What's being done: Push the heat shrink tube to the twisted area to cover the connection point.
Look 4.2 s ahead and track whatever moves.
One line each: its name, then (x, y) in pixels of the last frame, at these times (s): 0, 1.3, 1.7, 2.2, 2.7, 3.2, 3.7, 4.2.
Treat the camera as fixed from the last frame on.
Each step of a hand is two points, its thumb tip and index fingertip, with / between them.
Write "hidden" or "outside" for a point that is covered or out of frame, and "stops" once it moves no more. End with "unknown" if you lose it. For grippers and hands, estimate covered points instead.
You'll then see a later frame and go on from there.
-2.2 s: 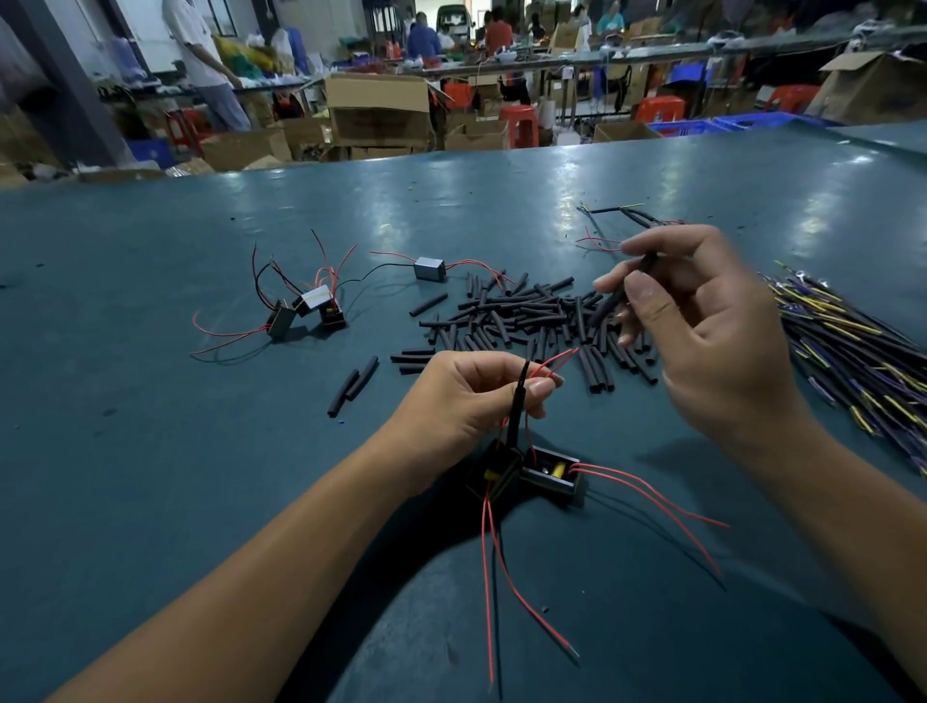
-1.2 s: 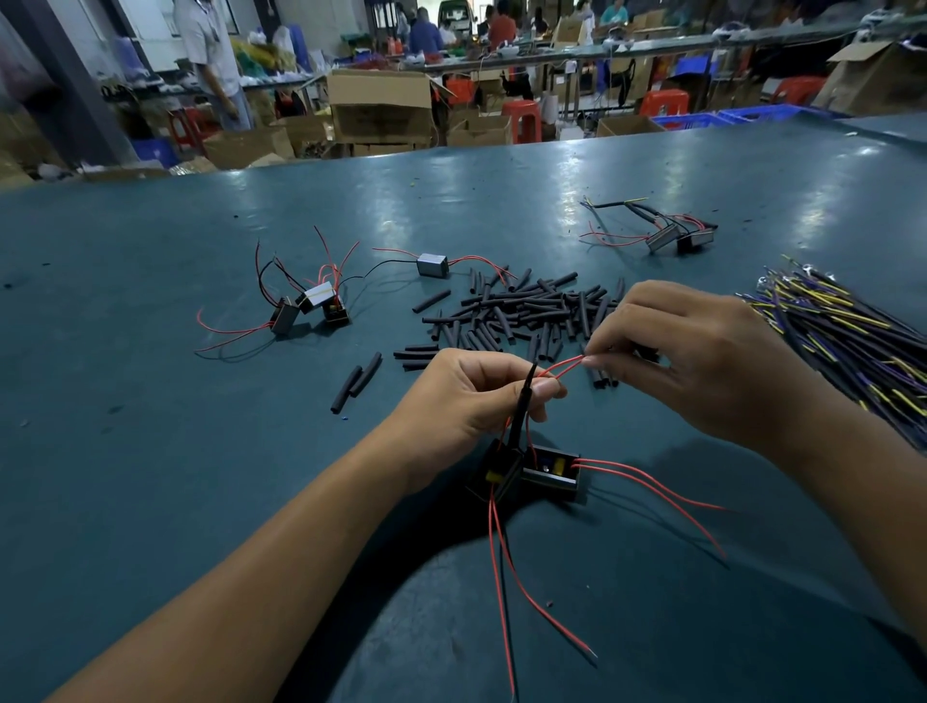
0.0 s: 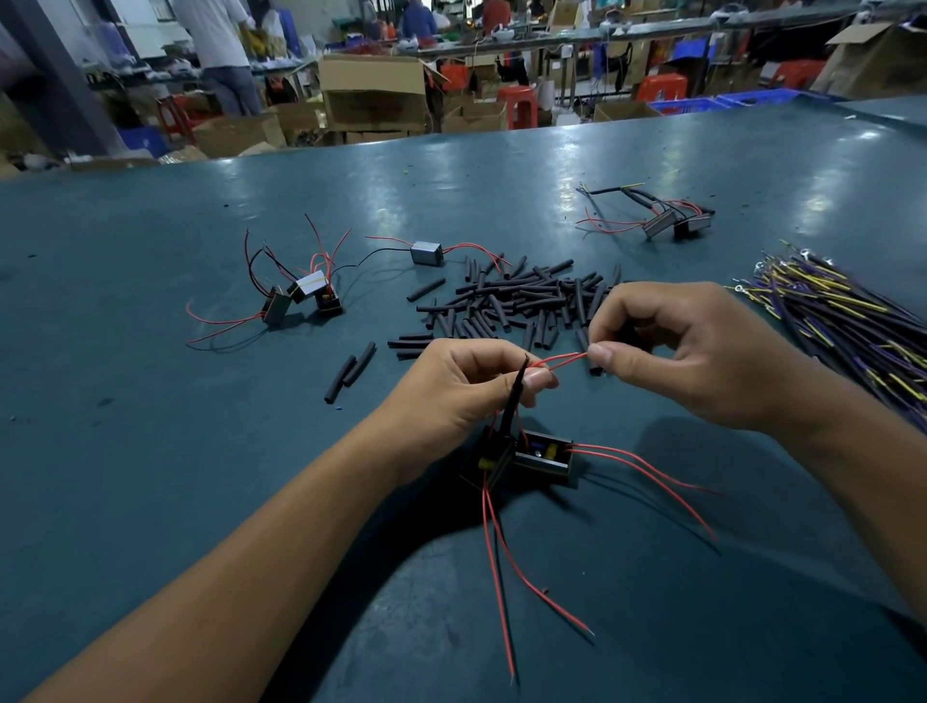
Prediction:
joined pair of driver modules with red wires: (517, 455) (515, 454) (514, 454) (523, 467) (531, 460) (538, 446) stops
black heat shrink tube: (637, 335) (607, 314) (587, 319) (540, 368) (536, 387) (556, 385) stops
black cable with yellow and purple wires: hidden hidden hidden hidden hidden hidden (759, 257) (653, 267)
left hand: (544, 377)/(547, 385) (542, 368)/(547, 378) (538, 371)/(549, 378) (489, 372)/(518, 347) (515, 480)/(504, 429) (533, 453)/(522, 423) (496, 361)/(484, 363) (461, 311)/(462, 332)
right hand: (591, 350)/(601, 357) (598, 301)/(604, 304) (586, 319)/(576, 299) (524, 378)/(534, 361) (512, 420)/(516, 370) (752, 322)/(805, 290) (765, 266)/(773, 293) (651, 251)/(649, 272)

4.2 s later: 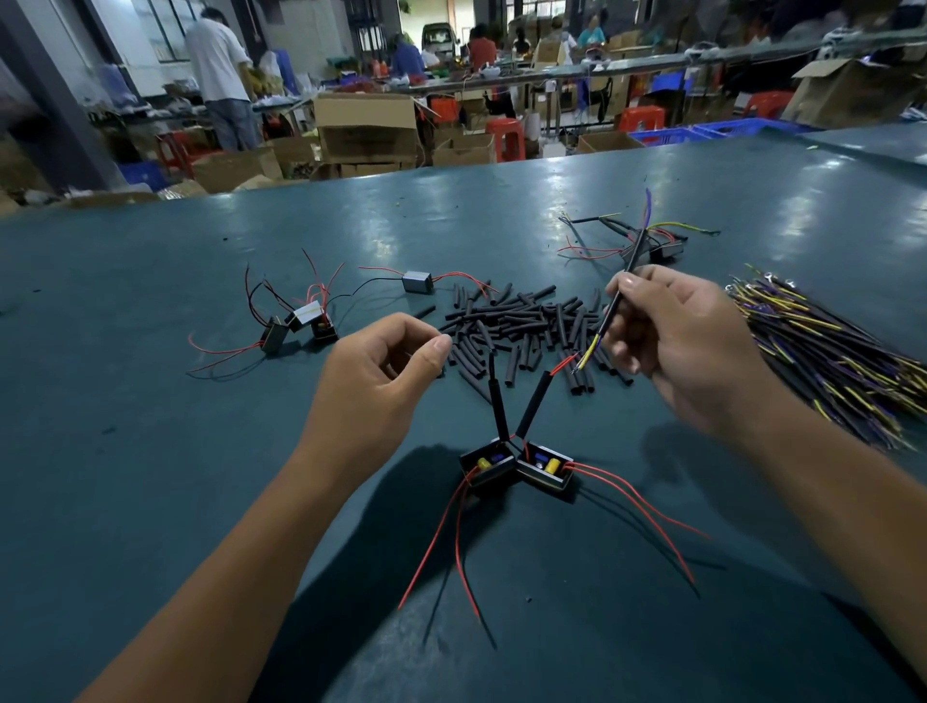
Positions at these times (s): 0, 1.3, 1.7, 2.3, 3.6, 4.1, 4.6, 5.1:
black cable with yellow and purple wires: (618, 294) (628, 342) (698, 377) stops
black cable with yellow and purple wires: hidden hidden hidden hidden (687, 271) (601, 320) (598, 322) (604, 310)
left hand: (445, 338)/(446, 358) (470, 334)/(469, 323) (460, 335)/(472, 335) (464, 347)/(473, 352) (469, 351)/(475, 359) (576, 425)/(571, 406) (554, 413)/(571, 405) (523, 393)/(538, 402)
right hand: (616, 280)/(613, 299) (604, 340)/(634, 356) (710, 337)/(748, 362) (753, 347)/(773, 344) (695, 244)/(684, 262) (603, 281)/(586, 309) (604, 286)/(595, 307) (618, 274)/(616, 290)

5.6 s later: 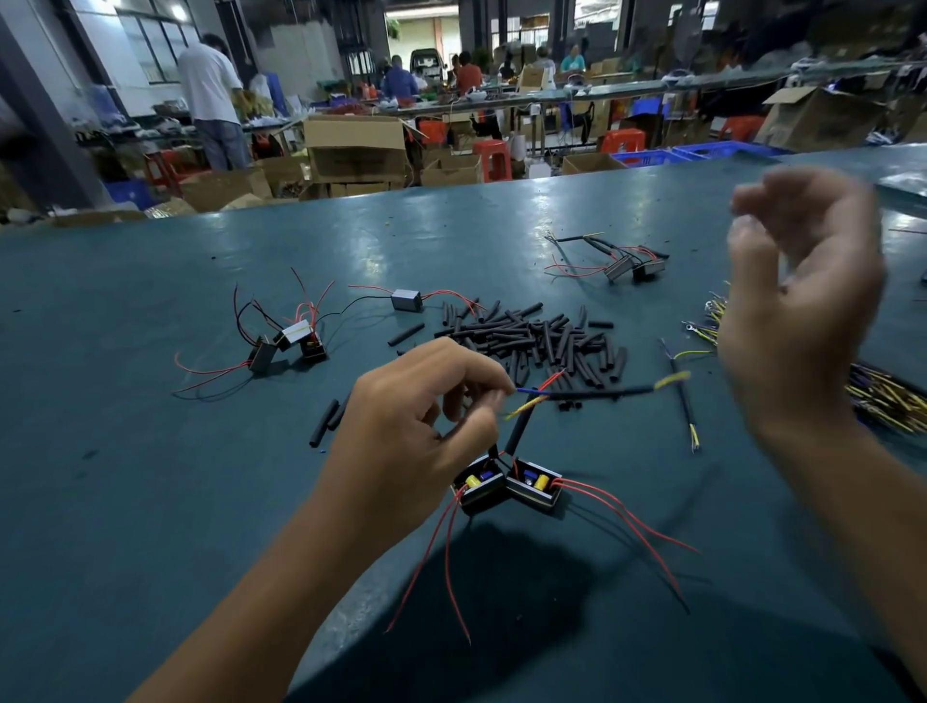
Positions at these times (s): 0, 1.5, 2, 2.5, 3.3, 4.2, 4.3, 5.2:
joined pair of driver modules with red wires: (507, 483) (503, 481) (512, 490) (512, 493) (512, 497) (519, 492) (518, 492) (528, 494)
black heat shrink tube: (520, 428) (520, 428) hidden hidden (534, 406) hidden hidden hidden
black cable with yellow and purple wires: (597, 393) (576, 392) (585, 383) (618, 358) (615, 370) (594, 383) (595, 382) (595, 398)
left hand: (496, 391)/(506, 394) (509, 395)/(505, 401) (520, 397)/(519, 400) (639, 441)/(611, 451) (511, 368)/(489, 410) (533, 383)/(530, 378) (531, 380)/(529, 377) (542, 386)/(537, 371)
right hand: (743, 224)/(749, 196) (528, 402)/(532, 414) (542, 396)/(551, 409) (569, 366)/(573, 378) (568, 383)/(571, 393) (556, 393)/(557, 371) (559, 392)/(555, 379) (560, 416)/(559, 433)

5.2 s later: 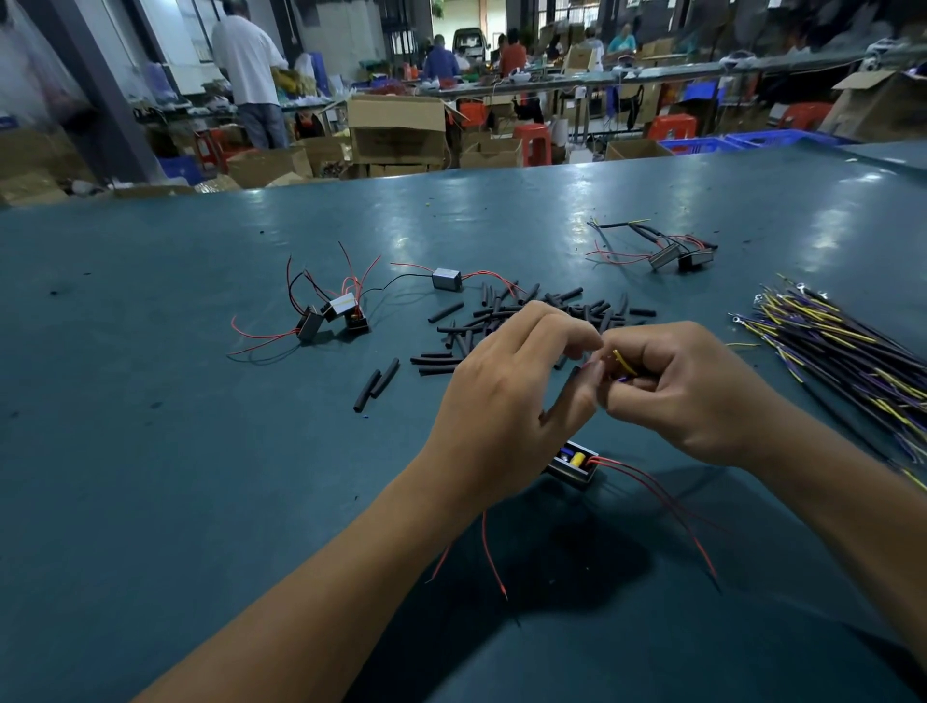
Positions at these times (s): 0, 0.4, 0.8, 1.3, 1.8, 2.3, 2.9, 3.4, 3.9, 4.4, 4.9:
joined pair of driver modules with red wires: (565, 462) (564, 458) (550, 452) (556, 454) (547, 453) stops
black cable with yellow and purple wires: (637, 374) (638, 381) (645, 390) (642, 358) (654, 387) (669, 411) (665, 392) (693, 391) (658, 407) (653, 422) (633, 440)
left hand: (585, 360)/(580, 345) (592, 357)/(588, 360) (571, 327)/(577, 341) (570, 355)/(575, 365) (549, 341)/(555, 356) (550, 339)/(555, 356) (463, 282)/(475, 300) (531, 365)/(527, 363) (551, 372)/(556, 374) (552, 366)/(567, 376) (550, 365)/(567, 382)
right hand: (600, 391)/(599, 406) (584, 395)/(590, 395) (599, 349)/(599, 359) (602, 359)/(603, 368) (605, 346)/(607, 344) (624, 334)/(602, 329) (633, 312)/(628, 304) (654, 293)/(631, 309) (587, 344)/(582, 337) (577, 351)/(581, 357) (577, 344)/(568, 351)

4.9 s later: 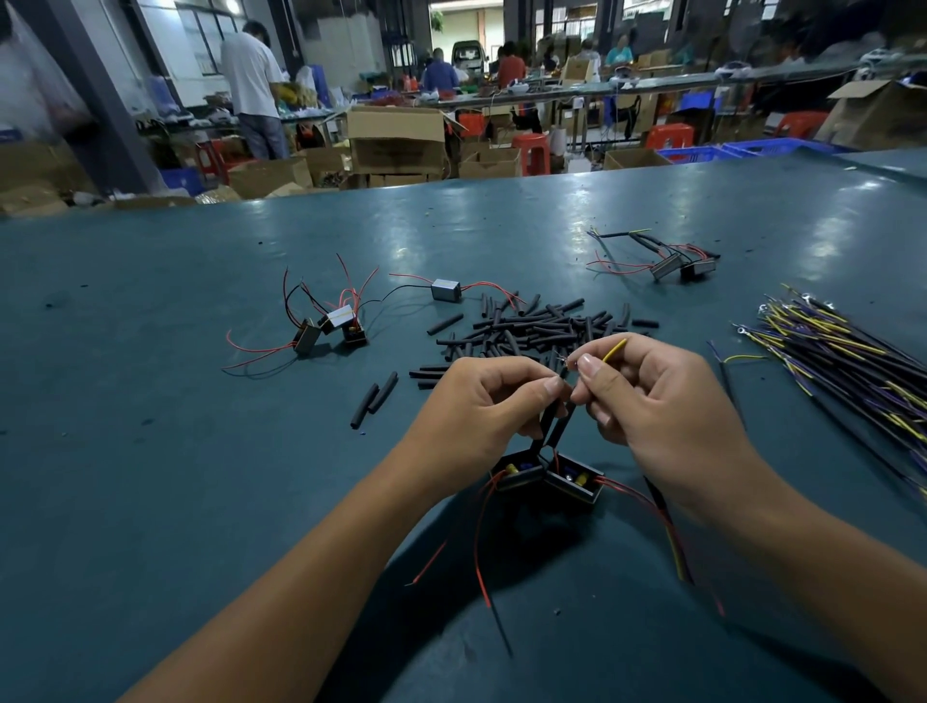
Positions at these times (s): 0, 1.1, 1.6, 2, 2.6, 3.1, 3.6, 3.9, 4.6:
black cable with yellow and purple wires: (640, 461) (646, 454) (659, 440) (659, 448) (650, 448) (646, 448) (644, 446) (623, 394) (624, 394)
left hand: (553, 383)/(571, 401) (556, 386)/(564, 413) (556, 386)/(566, 413) (547, 381)/(559, 409) (550, 384)/(554, 397) (551, 383)/(555, 397) (551, 385)/(556, 399) (557, 372)/(553, 375) (555, 391)/(546, 393)
right hand: (581, 360)/(571, 368) (581, 363)/(579, 371) (571, 382)/(572, 379) (586, 358)/(578, 370) (585, 367)/(565, 371) (573, 372)/(562, 376) (567, 373)/(565, 385) (564, 384)/(562, 397) (559, 390)/(569, 404)

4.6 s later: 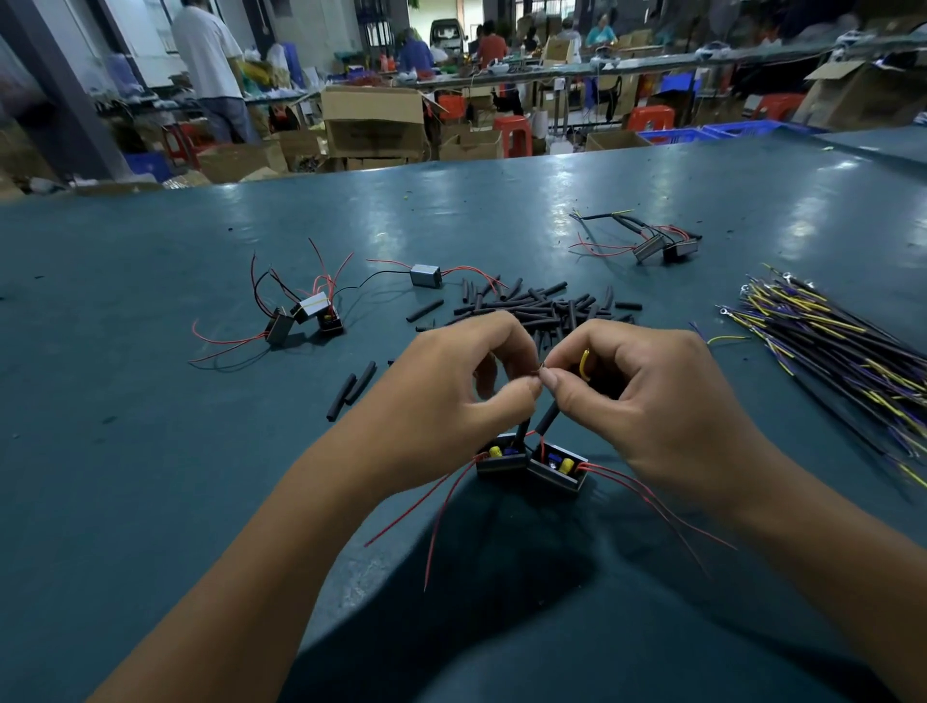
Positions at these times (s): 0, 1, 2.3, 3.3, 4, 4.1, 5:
left hand: (538, 379)/(529, 382) (543, 391)/(534, 399) (544, 361)/(538, 371) (532, 357)/(531, 382) (535, 363)/(529, 360) (537, 361)/(527, 361) (517, 369)/(530, 361)
right hand: (542, 378)/(553, 393) (561, 355)/(562, 368) (546, 373)/(552, 381) (556, 369)/(564, 375) (553, 380)/(556, 380) stops

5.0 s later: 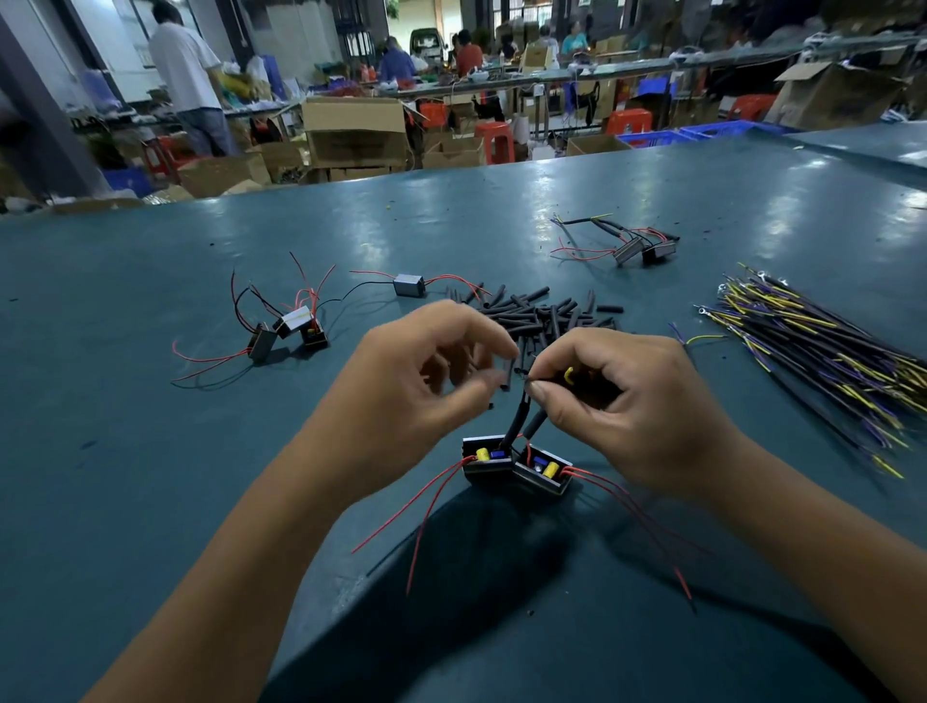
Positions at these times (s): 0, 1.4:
left hand: (498, 377)/(510, 369) (513, 404)/(513, 382)

